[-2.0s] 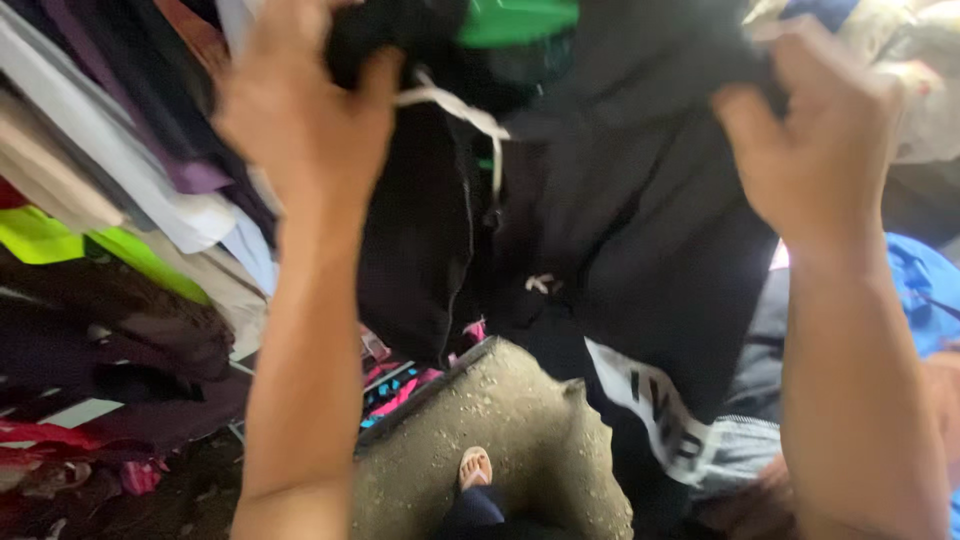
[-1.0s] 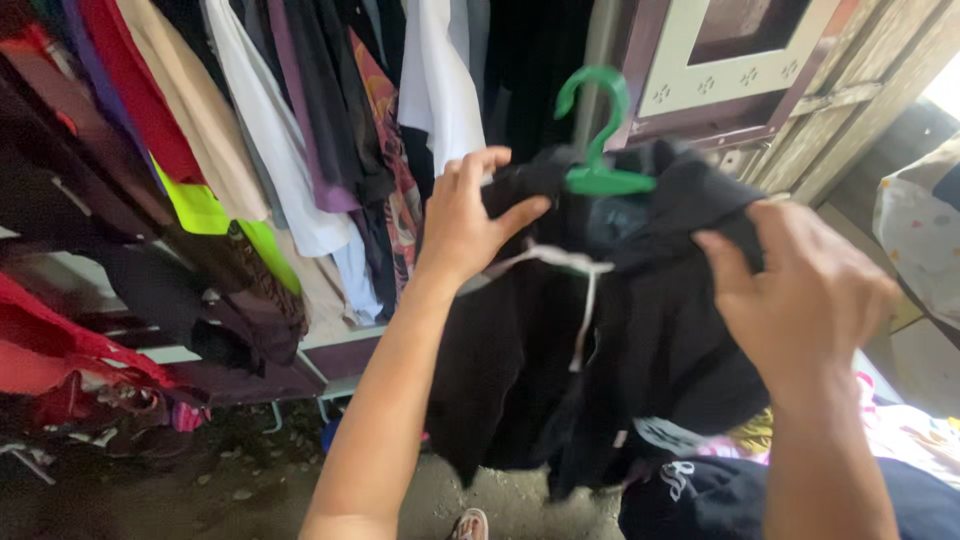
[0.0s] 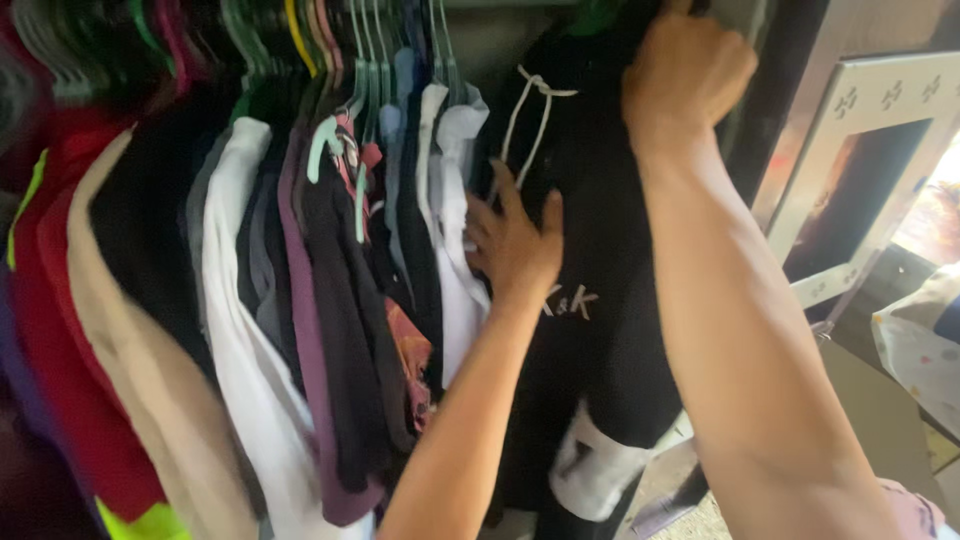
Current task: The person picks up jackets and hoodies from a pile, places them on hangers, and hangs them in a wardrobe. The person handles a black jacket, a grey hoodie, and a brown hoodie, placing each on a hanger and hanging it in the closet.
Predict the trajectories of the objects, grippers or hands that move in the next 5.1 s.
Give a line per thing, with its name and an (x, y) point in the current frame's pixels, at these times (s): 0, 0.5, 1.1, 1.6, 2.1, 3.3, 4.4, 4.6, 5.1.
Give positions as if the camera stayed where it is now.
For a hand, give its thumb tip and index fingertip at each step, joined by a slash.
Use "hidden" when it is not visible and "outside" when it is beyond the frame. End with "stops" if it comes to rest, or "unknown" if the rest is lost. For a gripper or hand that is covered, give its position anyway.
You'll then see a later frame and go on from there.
black hoodie with white drawstring: (593, 270) (487, 424) stops
left hand: (555, 198)/(492, 164) (701, 340)/(673, 279) outside outside outside unknown
right hand: (650, 63)/(683, 18) (718, 240)/(749, 212) outside outside outside unknown

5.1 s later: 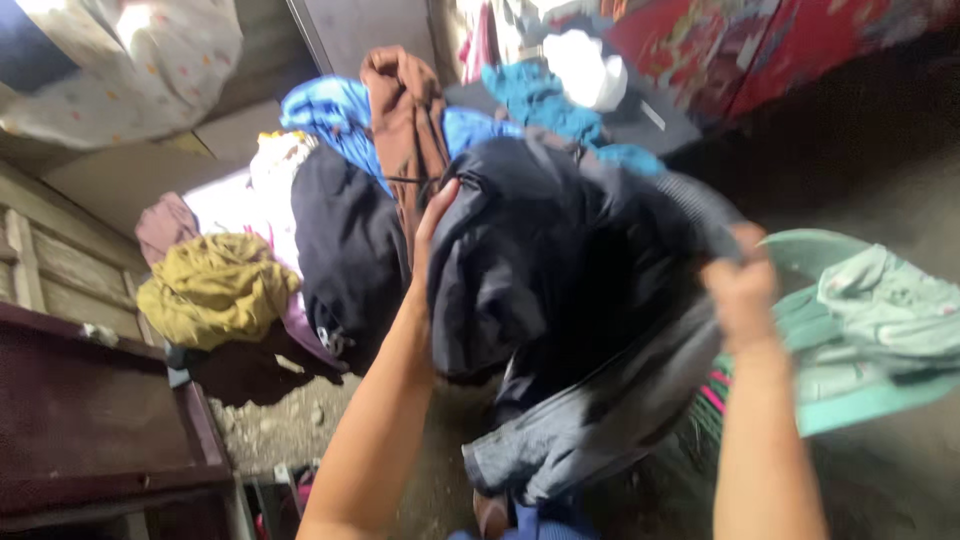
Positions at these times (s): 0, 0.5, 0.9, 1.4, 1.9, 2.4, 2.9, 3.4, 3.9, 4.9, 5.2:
dark jacket with grey lining: (578, 307) (500, 320) (551, 211) (642, 241) (623, 253) (439, 224) (401, 276) stops
pink plastic hanger: (715, 390) (715, 390) (715, 390) (715, 390) (715, 390) (715, 390) (715, 390) (786, 440) (756, 472) (485, 150) (395, 145)
left hand: (466, 206)/(497, 211) (469, 234)/(516, 238) (523, 240)/(519, 181) (578, 285)/(545, 259) (475, 302)/(454, 289) (333, 161)/(283, 115) (578, 231)/(587, 198) (727, 414)/(745, 397) (691, 423)/(710, 412) (400, 222)/(401, 176) (345, 219)/(340, 187)
right hand: (702, 263)/(715, 230) (618, 271)/(599, 248) (577, 265)/(580, 242) (857, 99)/(829, 96) outside (493, 81)/(515, 41) (595, 235)/(607, 210) (785, 500)/(804, 485) outside/(797, 516) (560, 212)/(553, 154) (476, 175)/(465, 140)

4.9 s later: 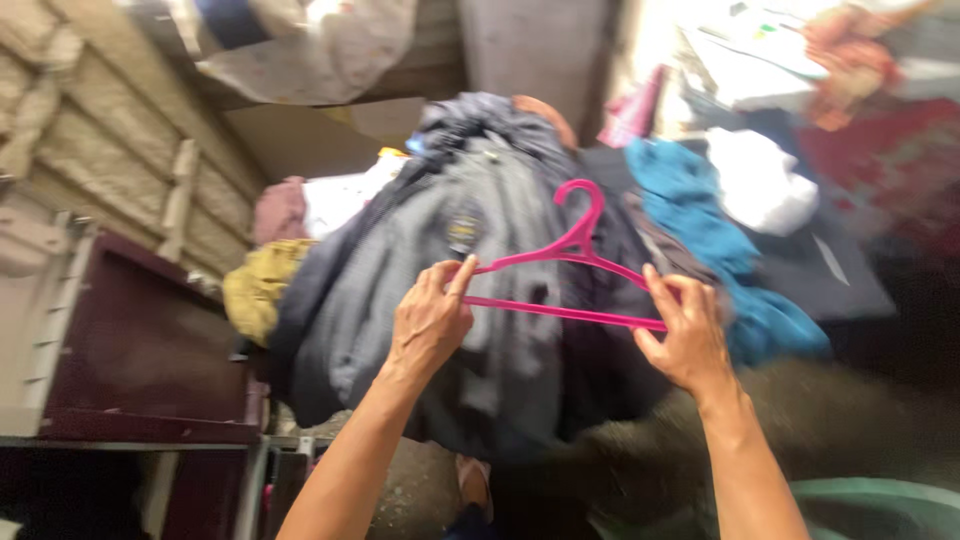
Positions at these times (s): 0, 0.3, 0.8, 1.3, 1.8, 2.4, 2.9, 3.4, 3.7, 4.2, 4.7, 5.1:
dark jacket with grey lining: (473, 293) (473, 293) (473, 293) (511, 312) (477, 279) (486, 270) (480, 267) (473, 264) (455, 254) (379, 240) (173, 375) outside
pink plastic hanger: (570, 270) (484, 220) (477, 146) (481, 162) (439, 138) (469, 171) (472, 185) (460, 159) (455, 151) (326, 100) outside outside
left hand: (460, 300)/(474, 256) (411, 263)/(416, 229) (422, 205)/(400, 152) (378, 217)/(373, 199) (413, 207)/(399, 198) (492, 213)/(490, 182) (484, 231)/(488, 211) (495, 218)/(494, 196) (402, 175)/(389, 155) (271, 178)/(213, 165) outside unknown
right hand: (638, 330)/(649, 269) (556, 256)/(555, 214) (546, 198)/(548, 150) (560, 199)/(555, 149) (508, 188)/(505, 137) (562, 222)/(577, 196) (597, 186)/(605, 190) (531, 200)/(530, 168) (546, 189)/(531, 155) (445, 116)/(434, 75) (95, 235)/(7, 178) outside

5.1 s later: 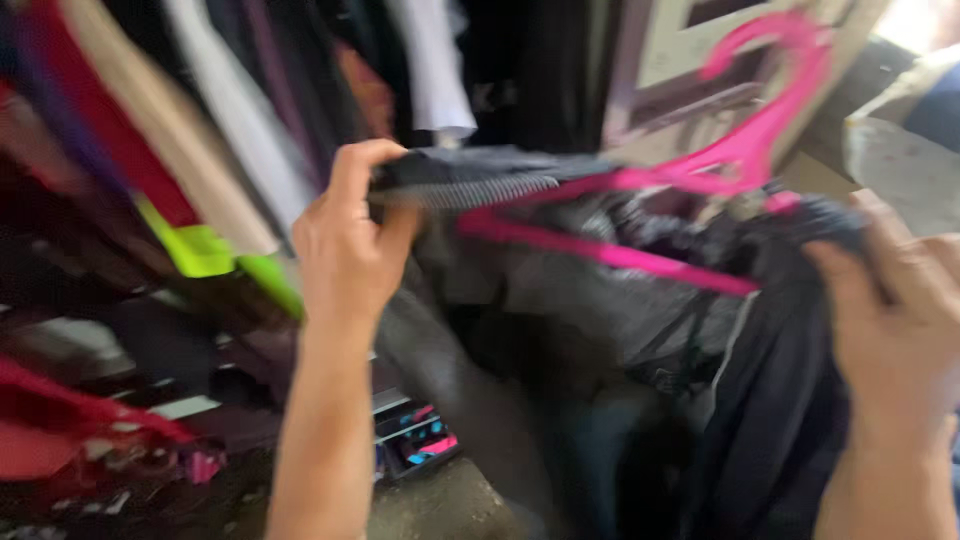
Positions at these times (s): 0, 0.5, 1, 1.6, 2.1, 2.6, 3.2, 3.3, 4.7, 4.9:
black hoodie with white drawstring: (540, 83) (540, 83) (540, 83) (540, 83) (540, 83) (540, 83) outside (410, 9) (423, 31) (426, 57)
dark jacket with grey lining: (615, 368) (552, 375) (603, 503) outside outside (637, 394) (553, 120) (546, 105) (525, 62) (530, 47)
pink plastic hanger: (675, 187) (578, 257) (617, 378) (586, 403) (620, 425) (643, 182) outside outside outside outside
left hand: (418, 201)/(398, 166) (471, 452)/(428, 383) (518, 416)/(446, 372) (510, 435)/(463, 413) (528, 431)/(487, 415) (529, 200)/(485, 134) outside outside (458, 113)/(458, 87) (454, 130)/(455, 112)
right hand: (807, 266)/(847, 225) (691, 291)/(714, 261) (697, 336)/(711, 300) (734, 369)/(714, 388) (786, 359)/(800, 354) (741, 235)/(759, 202) (645, 71)/(649, 42) (634, 50)/(639, 23) outside (490, 98)/(494, 78)

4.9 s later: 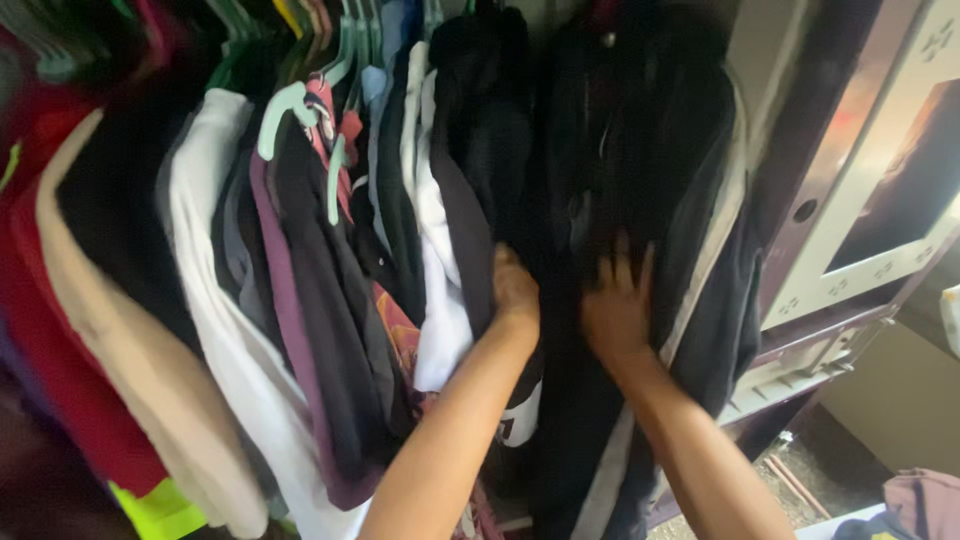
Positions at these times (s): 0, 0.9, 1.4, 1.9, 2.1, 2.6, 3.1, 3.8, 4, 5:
black hoodie with white drawstring: (492, 218) (549, 268) (571, 305) (599, 314) (615, 337) (540, 432) stops
dark jacket with grey lining: (653, 255) (674, 270) (639, 222) outside stops
left hand: (525, 296)/(526, 273) (544, 287)/(475, 236) (561, 261)/(478, 200) (570, 202)/(532, 138) (609, 197)/(565, 131) (643, 340)/(618, 288) outside outside unknown
right hand: (578, 283)/(582, 257) (664, 401)/(701, 385) (594, 322)/(600, 320) (560, 127)/(559, 57) (560, 138)/(570, 60) (638, 270)/(635, 228) outside outside unknown

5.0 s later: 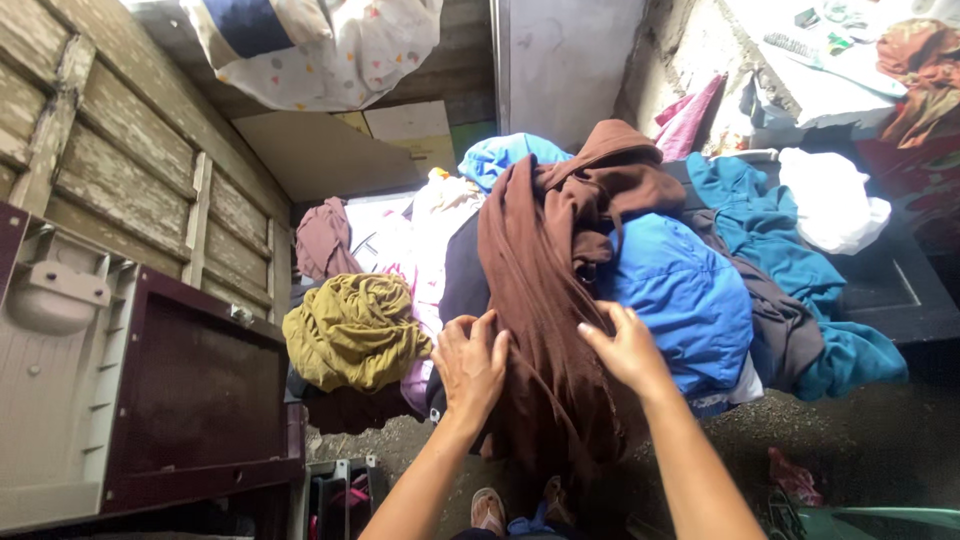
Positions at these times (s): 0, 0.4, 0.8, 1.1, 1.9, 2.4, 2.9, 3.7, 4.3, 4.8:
brown hoodie: (555, 300) (610, 289) (607, 305) (619, 320) (617, 325) (555, 320) (543, 310) (531, 358) (524, 324) (511, 329)
left hand: (511, 338)/(488, 311) (482, 364)/(494, 322) (464, 335)/(458, 308) (472, 322)/(473, 297) (455, 293)/(454, 274) (522, 345)/(503, 322) (532, 332)/(522, 315) (456, 302)/(450, 299) (453, 367)/(430, 356) (462, 356)/(465, 323)
right hand: (589, 324)/(601, 307) (799, 238)/(806, 246) (592, 296)/(622, 273) (762, 195)/(758, 195) (585, 265)/(587, 236) (614, 298)/(628, 277) (534, 315)/(516, 306) (613, 204)/(595, 187) (496, 352)/(474, 332) (478, 360)/(482, 287)

